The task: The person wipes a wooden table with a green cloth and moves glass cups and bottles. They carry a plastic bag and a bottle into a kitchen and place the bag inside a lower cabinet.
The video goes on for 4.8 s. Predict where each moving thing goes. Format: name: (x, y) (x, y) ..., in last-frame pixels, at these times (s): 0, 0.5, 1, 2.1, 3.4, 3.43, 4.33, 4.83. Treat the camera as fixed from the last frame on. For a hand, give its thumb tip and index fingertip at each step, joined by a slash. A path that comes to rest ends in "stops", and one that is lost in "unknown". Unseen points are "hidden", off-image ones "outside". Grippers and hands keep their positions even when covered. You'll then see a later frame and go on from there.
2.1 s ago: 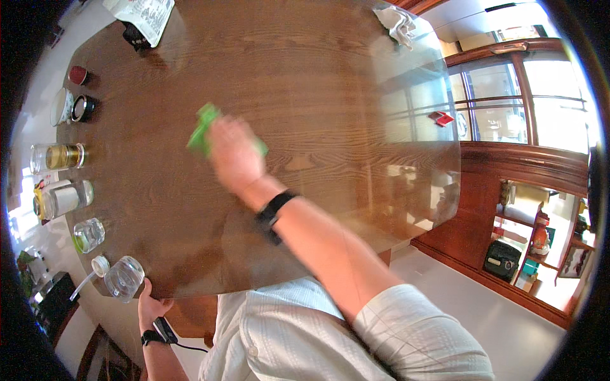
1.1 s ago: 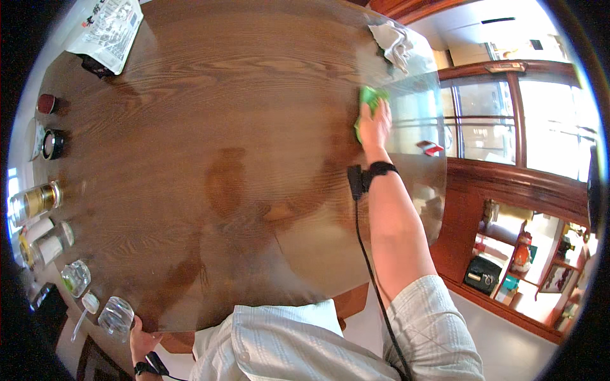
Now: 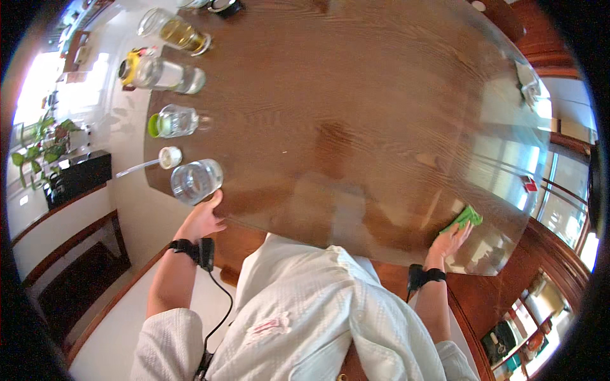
green cloth: (463, 220) (282, 141) (377, 214) hidden (334, 149) (333, 148) hidden hidden
large glass mug: (196, 181) (196, 181) (201, 184) (74, 329) hidden hidden hidden hidden
left hand: (219, 190)/(219, 196) (220, 210)/(225, 211) (200, 200)/(200, 188) (108, 309)/(88, 287) unknown
right hand: (459, 221)/(468, 218) (278, 155)/(283, 136) (375, 213)/(393, 207) (307, 220)/(331, 167) (326, 191)/(329, 159) (326, 191)/(328, 159) (325, 191)/(326, 158) (328, 185)/(326, 165)

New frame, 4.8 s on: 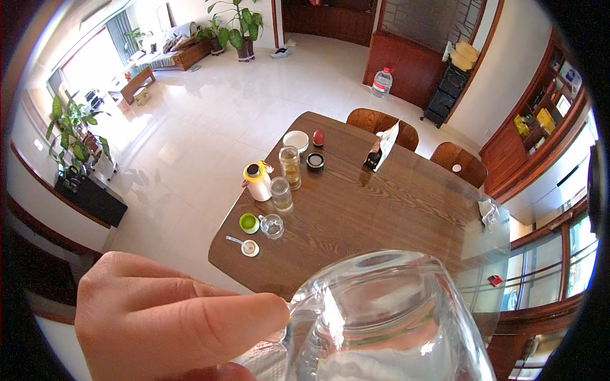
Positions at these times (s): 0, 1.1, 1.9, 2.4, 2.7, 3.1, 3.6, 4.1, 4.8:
large glass mug: (384, 320) outside outside (297, 243) (326, 215) (356, 240) (371, 238) stops
left hand: outside/(254, 351) outside outside (266, 276)/(254, 263) (309, 236)/(303, 239) (344, 250)/(334, 261) (360, 246)/(352, 256) (355, 250)/(350, 248) (229, 251)/(227, 243)
right hand: (346, 301)/(354, 282) (337, 313)/(352, 280) stops

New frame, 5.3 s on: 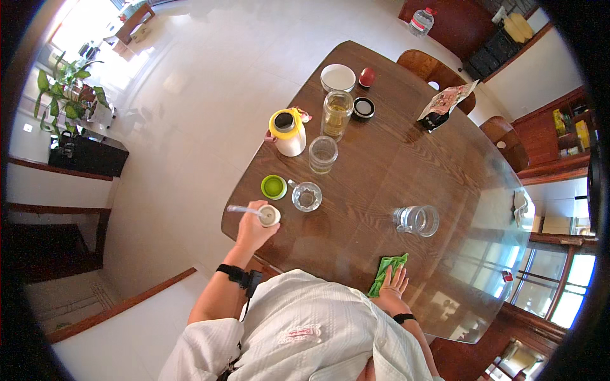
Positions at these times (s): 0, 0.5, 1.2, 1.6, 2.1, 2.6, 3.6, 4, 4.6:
white lid with straw: (267, 215) (203, 157) (234, 111) (270, 112) (276, 110) (278, 111) (284, 118) (285, 120) (277, 118)
left hand: (275, 221)/(267, 202) (209, 167)/(200, 141) (225, 122)/(236, 90) (258, 118)/(274, 93) (263, 115)/(279, 92) (267, 117)/(282, 93) (276, 130)/(286, 104) (279, 130)/(287, 106) (265, 184)/(259, 157)

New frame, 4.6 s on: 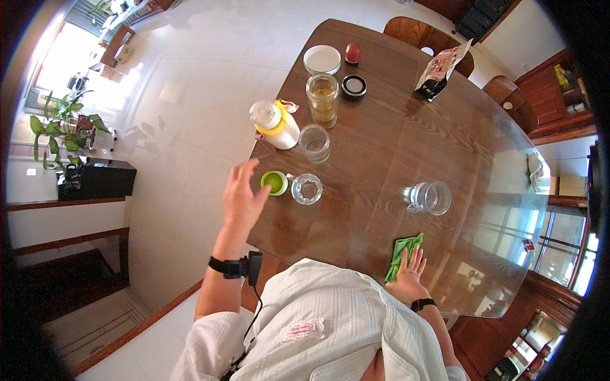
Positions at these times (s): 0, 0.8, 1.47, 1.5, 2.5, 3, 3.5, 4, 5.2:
green cloth: (403, 252) (403, 252) (401, 251) (402, 250) (395, 247) (396, 248) (398, 249) (396, 249) (387, 247)
white lid with straw: (264, 114) (265, 113) (252, 118) (248, 118) (398, 201) (404, 198) (405, 197) (402, 195) (477, 152)
white thermos with yellow collar: (278, 128) (280, 127) (274, 131) (272, 133) (403, 207) (402, 199) (402, 198) (397, 196) (460, 160)
left hand: (264, 182)/(252, 157) (281, 133)/(248, 95) (274, 129)/(237, 99) (272, 130)/(233, 99) (394, 217)/(390, 160) (402, 212)/(398, 164) (403, 209)/(397, 165) (397, 210)/(395, 172) (459, 165)/(467, 128)
right hand: (385, 284)/(407, 247) (385, 283)/(408, 246) (383, 284)/(404, 247) (383, 284)/(404, 246) (381, 280)/(399, 242) (381, 281)/(399, 242) (383, 281)/(401, 243) (381, 280)/(400, 242) (380, 274)/(391, 245)

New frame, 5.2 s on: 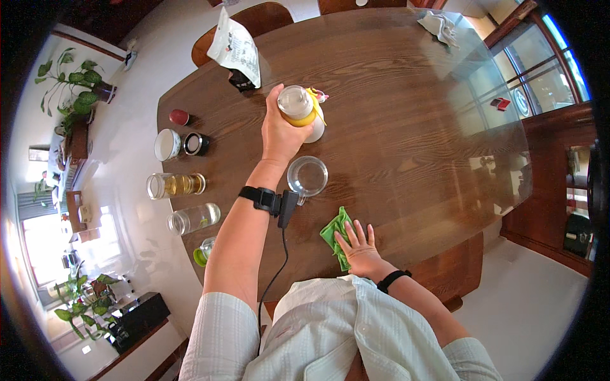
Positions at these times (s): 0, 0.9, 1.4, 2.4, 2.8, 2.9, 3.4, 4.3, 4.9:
green cloth: (335, 233) (339, 233) (348, 233) (352, 230) (349, 229) (348, 229) (346, 228) (346, 229) (340, 229)
large glass mug: (307, 177) (307, 177) (346, 164) (367, 169) stops
clear water bottle: (193, 219) (193, 219) (193, 219) (193, 219) (191, 216) (206, 207) (321, 158) (319, 166) (319, 166)
green bottle cap: (200, 256) (200, 256) (200, 256) (200, 256) (200, 256) (200, 256) (200, 256) (207, 254) (197, 234)
left hand: (312, 119)/(282, 83) (326, 197)/(296, 153) (352, 176)/(332, 141) (200, 212)/(156, 223) (197, 208)/(166, 208) (214, 202)/(176, 195) (335, 165)/(299, 129) (219, 253)/(194, 252) (211, 237)/(184, 224)
right hand: (348, 261)/(336, 230) (351, 264)/(338, 230) (353, 265)/(341, 228) (358, 265)/(349, 222) (356, 264)/(346, 222) (356, 265)/(346, 223) (355, 265)/(343, 223) (356, 265)/(345, 222) (353, 265)/(339, 225)

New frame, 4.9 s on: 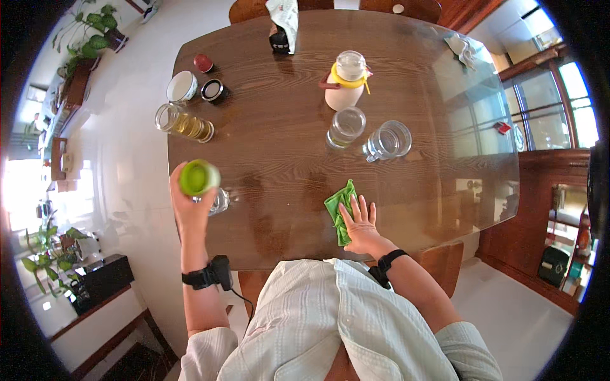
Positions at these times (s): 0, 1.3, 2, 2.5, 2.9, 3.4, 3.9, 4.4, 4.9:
green cloth: (339, 208) (340, 207) (298, 185) (316, 146) (255, 121) (317, 106) (239, 169) (301, 152) (328, 188)
green bottle cap: (198, 178) (357, 118) stops
small faceted glass cup: (217, 201) (217, 201) (221, 203) (208, 210) (211, 210) (212, 210) (211, 210) (208, 209) (250, 172)
left hand: (213, 184)/(186, 165) (344, 164)/(341, 116) (232, 213)/(212, 183) (220, 220)/(210, 195) (220, 224)/(212, 197) (221, 224)/(211, 197) (219, 224)/(211, 198) (216, 221)/(207, 192) (252, 183)/(247, 148)
right hand: (345, 246)/(340, 202) (339, 246)/(339, 202) (286, 210)/(297, 180) (308, 149)/(325, 134) (252, 135)/(259, 113) (308, 104)/(320, 95) (236, 176)/(229, 167) (289, 162)/(299, 143) (332, 196)/(337, 186)

